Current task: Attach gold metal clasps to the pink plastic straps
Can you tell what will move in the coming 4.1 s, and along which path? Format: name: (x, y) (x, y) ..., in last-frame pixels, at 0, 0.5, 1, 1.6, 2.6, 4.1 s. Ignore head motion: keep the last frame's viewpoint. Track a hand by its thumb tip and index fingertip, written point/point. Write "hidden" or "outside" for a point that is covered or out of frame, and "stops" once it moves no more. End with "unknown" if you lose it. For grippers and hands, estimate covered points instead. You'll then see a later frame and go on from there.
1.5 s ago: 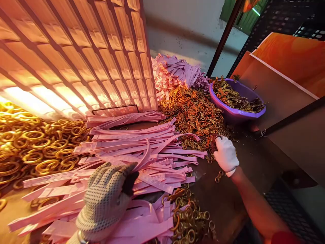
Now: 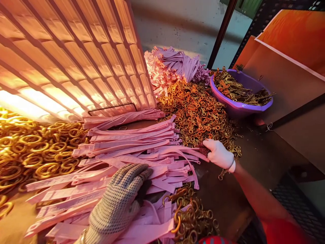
pink plastic strap: (180, 149) (156, 158) (170, 152) (182, 152) (182, 132) hidden
left hand: (141, 184)/(152, 172) (147, 193)/(158, 173) (140, 192)/(155, 170) (139, 191)/(153, 171) (141, 192)/(156, 173) (143, 194)/(157, 161)
right hand: (205, 150)/(202, 152) (160, 172)/(148, 150) (185, 161)/(182, 155) (191, 153)/(191, 155) (194, 139)/(197, 137) (177, 198)/(168, 190)

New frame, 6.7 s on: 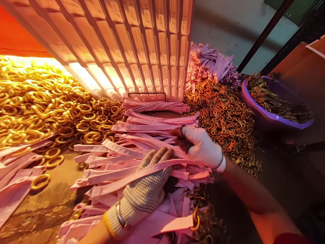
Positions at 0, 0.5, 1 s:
pink plastic strap: (157, 141) (171, 146) (177, 147)
right hand: (177, 149)/(169, 140) (206, 152)/(201, 147) (214, 163)/(209, 155)

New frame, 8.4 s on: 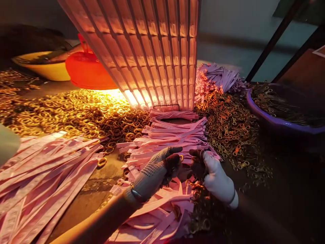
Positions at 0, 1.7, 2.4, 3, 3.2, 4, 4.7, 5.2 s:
handful of gold rings: (173, 167) (183, 178) (179, 155) (186, 144) (169, 182) (175, 190) (161, 194) (150, 198)
gold metal clasp: (194, 163) (195, 171) (198, 174) (201, 168) (188, 172) (190, 173) (192, 184) (202, 188)
pink plastic strap: hidden hidden hidden hidden (174, 158) (180, 155) (173, 159) (175, 179)
left hand: (182, 155)/(182, 152) (193, 167)/(187, 177) (194, 149)/(188, 155) (197, 143)/(193, 149) (184, 169)/(177, 181) (185, 184)/(182, 194) unknown
right hand: (195, 167)/(189, 151) (207, 187)/(196, 178) (204, 184)/(199, 179) (213, 187)/(202, 174) (201, 192)/(194, 181) (199, 190)/(193, 183) (185, 200)/(187, 199) (240, 197)/(231, 188)

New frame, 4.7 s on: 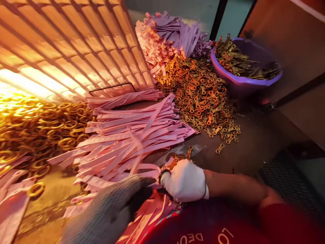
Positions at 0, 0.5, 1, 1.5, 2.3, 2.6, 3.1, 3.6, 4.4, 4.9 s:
handful of gold rings: (132, 192) (117, 204) (143, 196) (152, 186) (150, 192) (151, 190) (145, 193) (144, 186) (143, 176) hidden
gold metal clasp: (172, 165) (183, 164) hidden hidden hidden hidden hidden hidden hidden hidden
pink plastic strap: (138, 150) (146, 170) hidden hidden hidden hidden hidden hidden hidden hidden
gold metal clasp: hidden hidden (222, 150) (159, 161) (167, 170) (170, 169) (165, 165) (170, 161) (167, 155) (159, 174)
right hand: (166, 183)/(168, 181) (217, 158)/(209, 154) (228, 155)/(221, 152) (153, 174)/(146, 162) (168, 175)/(168, 169) (165, 166)/(173, 169) (172, 168)/(170, 167) (167, 161)/(175, 163) (170, 161)/(168, 164) (167, 167)/(166, 169)

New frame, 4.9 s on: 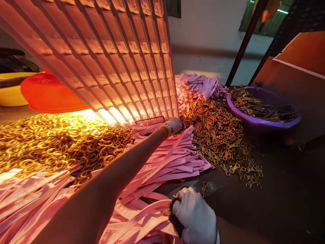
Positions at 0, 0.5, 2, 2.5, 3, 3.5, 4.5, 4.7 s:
handful of gold rings: hidden hidden hidden (159, 215) hidden hidden hidden outside
gold metal clasp: (171, 210) (171, 208) (183, 199) (180, 198) (182, 189) (183, 195) (198, 194) hidden
pink plastic strap: hidden hidden (148, 192) (135, 209) (121, 231) (123, 229) (157, 205) hidden
right hand: (180, 202)/(178, 205) (181, 217)/(176, 211) (193, 223)/(183, 214) (193, 204)/(185, 201) (191, 201)/(183, 198) (193, 210)/(184, 203) (233, 172)/(230, 166) (229, 169)/(228, 166)

